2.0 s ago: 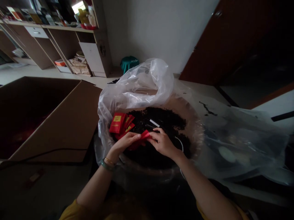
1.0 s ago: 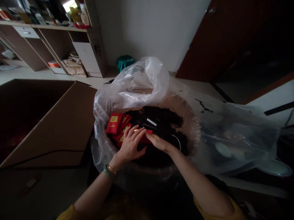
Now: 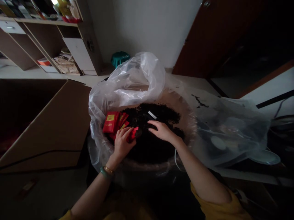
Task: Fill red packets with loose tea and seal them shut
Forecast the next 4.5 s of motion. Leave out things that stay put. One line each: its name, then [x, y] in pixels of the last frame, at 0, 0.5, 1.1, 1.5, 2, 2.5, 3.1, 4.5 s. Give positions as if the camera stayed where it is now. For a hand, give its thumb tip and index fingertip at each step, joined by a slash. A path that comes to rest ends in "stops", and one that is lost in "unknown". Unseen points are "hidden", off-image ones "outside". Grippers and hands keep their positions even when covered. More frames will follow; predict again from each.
red packet with gold label: [133, 133] [131, 132] [135, 132] [140, 133] [137, 132] [133, 131] [135, 132] [138, 131]
left hand: [133, 137]/[134, 128] [132, 136]/[130, 126] [136, 137]/[136, 126] [141, 138]/[141, 127] [139, 137]/[138, 127] [136, 134]/[133, 125] [138, 136]/[137, 126] [142, 137]/[138, 127]
right hand: [149, 130]/[145, 123] [146, 142]/[137, 128] [151, 129]/[147, 125] [151, 133]/[145, 128] [144, 129]/[141, 120] [145, 146]/[138, 135] [150, 128]/[145, 126] [144, 132]/[142, 134]

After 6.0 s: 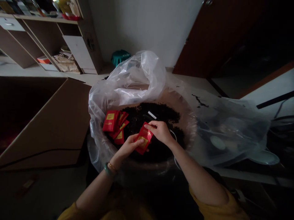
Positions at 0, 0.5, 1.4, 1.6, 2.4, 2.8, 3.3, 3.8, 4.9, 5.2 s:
red packet with gold label: [144, 138] [139, 136] [138, 135] [138, 138] [141, 139] [141, 139] [141, 140] [138, 142] [137, 143] [135, 138]
black handheld heat sealer with white cord: [156, 119] [156, 119] [152, 123] [148, 126] [147, 128] [147, 129] [147, 128] [146, 129] [150, 124] [154, 124]
left hand: [145, 140]/[147, 139] [147, 139]/[144, 136] [146, 138]/[142, 135] [147, 139]/[143, 136] [148, 141]/[145, 137] [148, 140]/[145, 137] [148, 140]/[145, 136] [142, 133]/[142, 133] [137, 130]/[138, 136] [124, 124]/[124, 120]
right hand: [145, 124]/[146, 130] [151, 120]/[151, 115] [149, 124]/[149, 119] [144, 131]/[146, 124] [144, 132]/[145, 127] [146, 131]/[144, 127] [147, 132]/[146, 126] [146, 133]/[144, 129] [144, 130]/[143, 126] [143, 128]/[144, 129]

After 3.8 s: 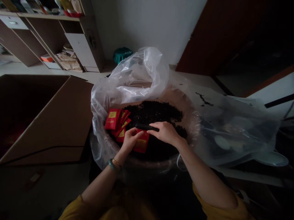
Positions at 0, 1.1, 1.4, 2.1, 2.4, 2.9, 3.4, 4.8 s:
red packet with gold label: [142, 141] [140, 142] [138, 136] [117, 134] stops
red packet with gold label: [112, 119] [112, 119] [113, 115] [118, 118] [129, 115] [146, 130] [143, 131] [141, 128]
black handheld heat sealer with white cord: [148, 128] [153, 122] [156, 122] stops
left hand: [145, 132]/[144, 132] [139, 129]/[140, 134] [126, 122]/[126, 118] [111, 120]/[112, 116] [126, 121]/[123, 120] [143, 133]/[145, 133] [143, 132]/[145, 132] [137, 129]/[131, 121]
right hand: [148, 131]/[147, 127] [146, 128]/[146, 124] [145, 126]/[146, 128] [138, 134]/[136, 131] [141, 126]/[139, 121] [153, 125]/[146, 119] [148, 125]/[148, 126] [144, 128]/[143, 129]

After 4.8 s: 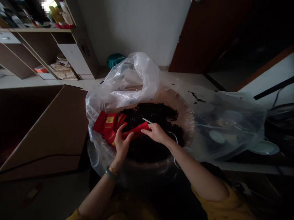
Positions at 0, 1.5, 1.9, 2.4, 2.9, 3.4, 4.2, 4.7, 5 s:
black handheld heat sealer with white cord: [151, 123] [149, 123] [150, 123] [160, 115] [159, 111] [157, 115] stops
left hand: [132, 131]/[126, 124] [137, 135]/[133, 127] [136, 134]/[130, 127] [135, 134]/[130, 126] [137, 135]/[132, 127] [139, 137]/[134, 127] [140, 136]/[135, 127] [141, 135]/[136, 126] [142, 135]/[138, 126]
right hand: [139, 130]/[139, 131] [145, 122]/[143, 127] [151, 130]/[151, 123] [160, 119]/[160, 117] [158, 116]/[159, 109] [146, 130]/[147, 116] [150, 123]/[149, 117] [145, 130]/[140, 122] [146, 129]/[139, 123]

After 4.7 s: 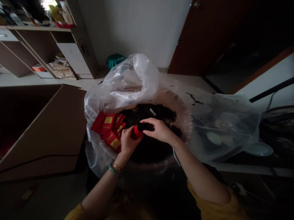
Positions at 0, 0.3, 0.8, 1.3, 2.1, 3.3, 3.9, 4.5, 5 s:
red packet with gold label: [136, 132] [138, 133] [136, 133] [135, 134] [140, 132] [137, 138] [138, 141] [136, 140] [136, 142]
black handheld heat sealer with white cord: [157, 116] [157, 116] [157, 116] [157, 116] [157, 116] [157, 116] [155, 115] [152, 111] [142, 130]
left hand: [140, 135]/[135, 127] [141, 136]/[136, 127] [138, 136]/[134, 127] [140, 137]/[135, 128] [145, 141]/[138, 133] [144, 140]/[141, 138] [145, 141]/[143, 138] [144, 139]/[142, 136] [144, 139]/[141, 137]
right hand: [144, 130]/[139, 123] [145, 129]/[137, 123] [139, 141]/[138, 136] [139, 138]/[141, 141] [144, 126]/[144, 128] [143, 133]/[140, 131] [151, 119]/[152, 112] [152, 114]/[151, 113] [144, 133]/[144, 128]

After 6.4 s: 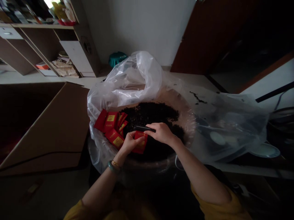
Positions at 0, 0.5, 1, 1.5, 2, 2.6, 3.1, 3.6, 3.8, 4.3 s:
red packet with gold label: [140, 142] [140, 143] [140, 143] [139, 144] [138, 142] [118, 142] [121, 144] stops
red packet with gold label: [110, 122] [110, 122] [110, 122] [110, 122] [110, 122] [110, 122] [111, 118] [111, 118] [114, 116] [143, 119]
black handheld heat sealer with white cord: [146, 128] [146, 128] [146, 128] [145, 129] [151, 120] [155, 121] stops
left hand: [146, 137]/[144, 136] [145, 134]/[144, 135] [145, 134]/[144, 135] [143, 133]/[142, 135] [138, 131]/[137, 129] [114, 127]/[115, 126] [116, 120]/[110, 122] [115, 122]/[106, 115] [117, 121]/[110, 111] [140, 127]/[126, 114]
right hand: [144, 132]/[144, 126] [144, 132]/[143, 126] [144, 131]/[143, 126] [143, 132]/[143, 127] [147, 125]/[147, 119] [152, 123]/[156, 120] [151, 124]/[156, 121] [151, 126]/[156, 122] [152, 126]/[155, 122] [149, 124]/[147, 116]

